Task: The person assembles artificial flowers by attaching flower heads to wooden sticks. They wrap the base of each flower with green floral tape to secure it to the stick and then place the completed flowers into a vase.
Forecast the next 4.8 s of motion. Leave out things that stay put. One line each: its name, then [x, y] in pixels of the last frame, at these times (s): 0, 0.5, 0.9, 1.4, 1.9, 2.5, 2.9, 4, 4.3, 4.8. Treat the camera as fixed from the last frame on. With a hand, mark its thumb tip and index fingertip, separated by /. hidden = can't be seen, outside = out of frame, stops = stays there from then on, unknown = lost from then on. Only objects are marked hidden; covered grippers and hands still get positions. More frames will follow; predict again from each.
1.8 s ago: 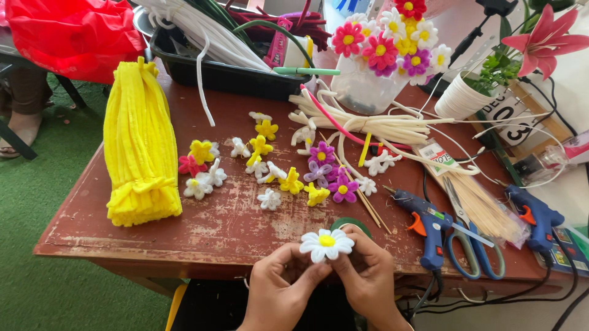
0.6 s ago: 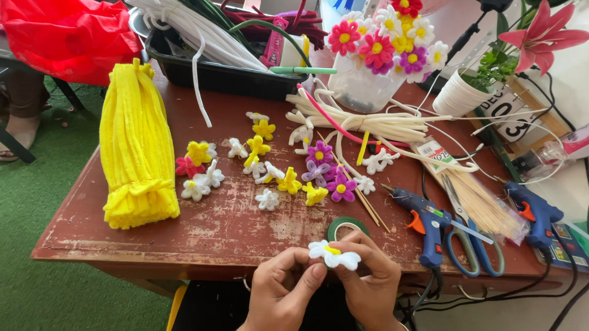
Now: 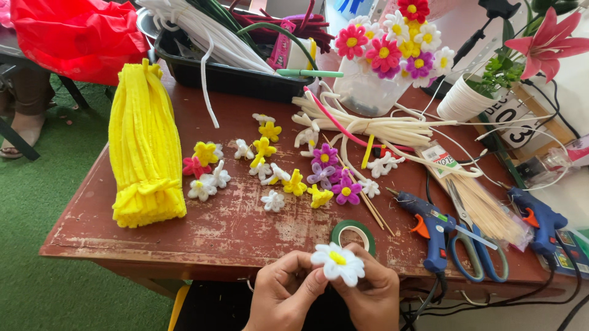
white pipe-cleaner daisy on a stem: [338, 262] [346, 272] [345, 255] [353, 250] [342, 247] [348, 237] [348, 240] [364, 216] [364, 214] [380, 214]
left hand: [326, 271]/[327, 269] [335, 279]/[334, 287] [332, 267]/[332, 273] [336, 268]/[336, 274] [331, 266]/[329, 275] [332, 265]/[329, 265] [336, 268]/[335, 268] [326, 253]/[323, 245] [329, 259]/[321, 249] [332, 262]/[326, 257]
right hand: [328, 273]/[334, 254] [341, 279]/[342, 272] [337, 266]/[338, 267] [342, 268]/[339, 256] [333, 263]/[335, 262] [334, 255]/[331, 251] [333, 259]/[331, 251] [338, 251]/[331, 247] [335, 253]/[329, 243] [338, 252]/[334, 251]

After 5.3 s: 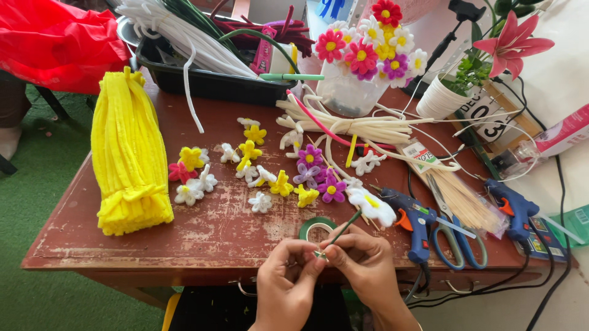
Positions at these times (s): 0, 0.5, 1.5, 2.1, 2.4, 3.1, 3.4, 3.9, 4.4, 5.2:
white pipe-cleaner daisy on a stem: [371, 206] [359, 193] [354, 190] [357, 181] [308, 167] [313, 191] [324, 201] [313, 194] [314, 201] [322, 234]
left hand: [323, 257]/[319, 247] [318, 251]/[314, 240] [316, 248]/[310, 243] [315, 239]/[314, 234] [294, 239]/[299, 241] [291, 261]/[301, 255] [298, 266]/[311, 262] [294, 262]/[307, 262] [292, 269]/[308, 272] [286, 280]/[299, 285]
right hand: [326, 248]/[320, 246] [323, 251]/[318, 248] [312, 254]/[304, 251] [318, 234]/[314, 244] [314, 242]/[310, 232] [334, 239]/[330, 218] [321, 230]/[315, 227] [357, 240]/[331, 225] [351, 214]/[347, 215] [432, 234]/[419, 242]

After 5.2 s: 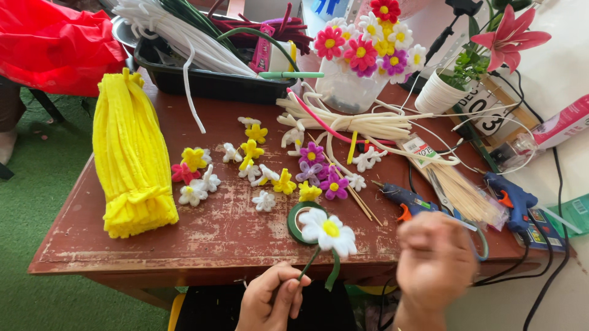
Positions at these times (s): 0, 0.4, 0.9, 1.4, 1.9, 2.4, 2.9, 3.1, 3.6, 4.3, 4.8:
white pipe-cleaner daisy on a stem: [329, 232] [334, 271] [328, 296] [344, 254] [355, 250] [546, 112] outside outside outside stops
left hand: [295, 277]/[307, 282] [292, 293]/[304, 296] [287, 297]/[296, 297] [301, 296]/[307, 302] [303, 293]/[311, 294] [287, 259]/[292, 249] [289, 240]/[280, 232] [291, 241]/[283, 233] [286, 241]/[279, 233] [283, 248]/[279, 240] [284, 250]/[279, 239]
right hand: [438, 229]/[426, 237] [333, 275]/[351, 235] [413, 241]/[415, 240] [313, 287]/[306, 283] [307, 281]/[320, 277] [484, 143]/[475, 148] outside [383, 6]/[384, 13] [394, 37]/[391, 32] [332, 256]/[329, 223] [333, 250]/[331, 215]

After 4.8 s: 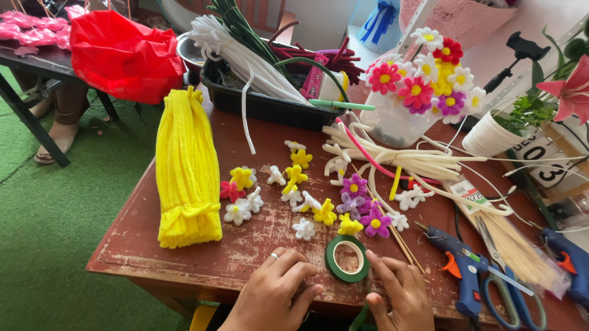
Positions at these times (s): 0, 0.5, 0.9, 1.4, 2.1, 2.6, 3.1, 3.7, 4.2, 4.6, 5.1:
green floral tape roll: [348, 258] [359, 264] [364, 266] [384, 269] [413, 273] stops
wooden stick: [403, 243] [403, 243] [403, 243] [403, 243] [403, 243] [403, 243] [409, 259] [512, 235] [369, 277] [374, 279] [358, 300]
left hand: [320, 286]/[315, 273] [326, 292]/[321, 276] [359, 300]/[359, 300] [325, 290]/[338, 283] [338, 296]/[343, 291] [393, 233]/[410, 233] [411, 245]/[409, 245] [478, 233]/[482, 231] [362, 290]/[376, 257] [351, 302]/[383, 277] [359, 306]/[368, 289]
right hand: [370, 293]/[369, 253] [388, 289]/[370, 262] [371, 289]/[370, 273] [370, 287]/[386, 280] [338, 300]/[337, 292] [349, 288]/[347, 295] [350, 290]/[349, 295] [354, 292]/[354, 296] [403, 283]/[396, 286] [392, 283]/[390, 292] [380, 295]/[374, 285]

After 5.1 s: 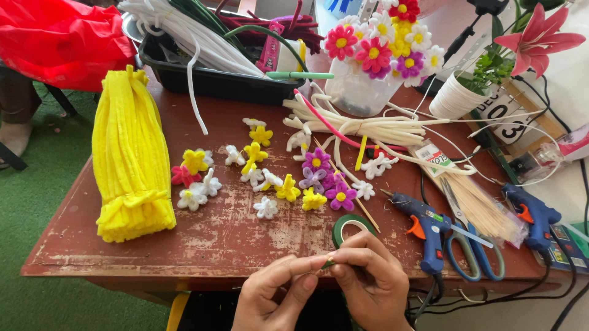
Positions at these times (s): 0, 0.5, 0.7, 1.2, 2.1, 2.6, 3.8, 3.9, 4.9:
wooden stick: [317, 271] [309, 287] [307, 285] [294, 290] [259, 312] [239, 324] [322, 300] [324, 302] [325, 289]
left hand: [316, 277]/[326, 259] [308, 289]/[317, 275] [308, 282]/[315, 274] [309, 287]/[302, 285] [309, 308]/[302, 310] [326, 311]/[323, 310] [330, 302]/[331, 307] [331, 303]/[333, 309] [320, 158]/[315, 167]
right hand: [335, 264]/[331, 255] [323, 276]/[320, 263] [315, 276]/[316, 265] [309, 290]/[305, 278] [314, 310]/[309, 301] [329, 306]/[329, 309] [338, 295]/[327, 289] [337, 295]/[330, 293] [359, 268]/[350, 268]

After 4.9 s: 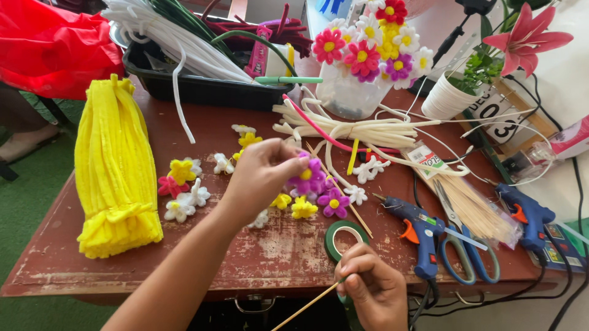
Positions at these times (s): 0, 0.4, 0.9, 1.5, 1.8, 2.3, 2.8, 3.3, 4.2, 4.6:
wooden stick: [308, 305] [275, 311] [288, 321] [309, 286] [281, 300] [229, 327] hidden hidden hidden hidden
purple pipe-cleaner flower: [306, 174] [307, 254] [311, 255] [319, 254] [330, 270] [318, 272] [334, 317] outside [333, 278] [333, 286]
left hand: [308, 165]/[303, 173] [308, 229]/[308, 254] [310, 264]/[310, 263] [313, 271]/[314, 271] [323, 293]/[319, 285] [306, 280]/[312, 277] [321, 311]/[324, 313] [328, 329]/outside [330, 298]/[326, 301] [324, 293]/[319, 312]
right hand: [349, 276]/[341, 276] [324, 272]/[318, 267] [340, 277]/[330, 277] [317, 276]/[324, 261] [323, 278]/[327, 271] [316, 278]/[314, 269] [319, 319]/[321, 308] [322, 326]/[334, 330] [327, 290]/[328, 293] [321, 293]/[329, 306]

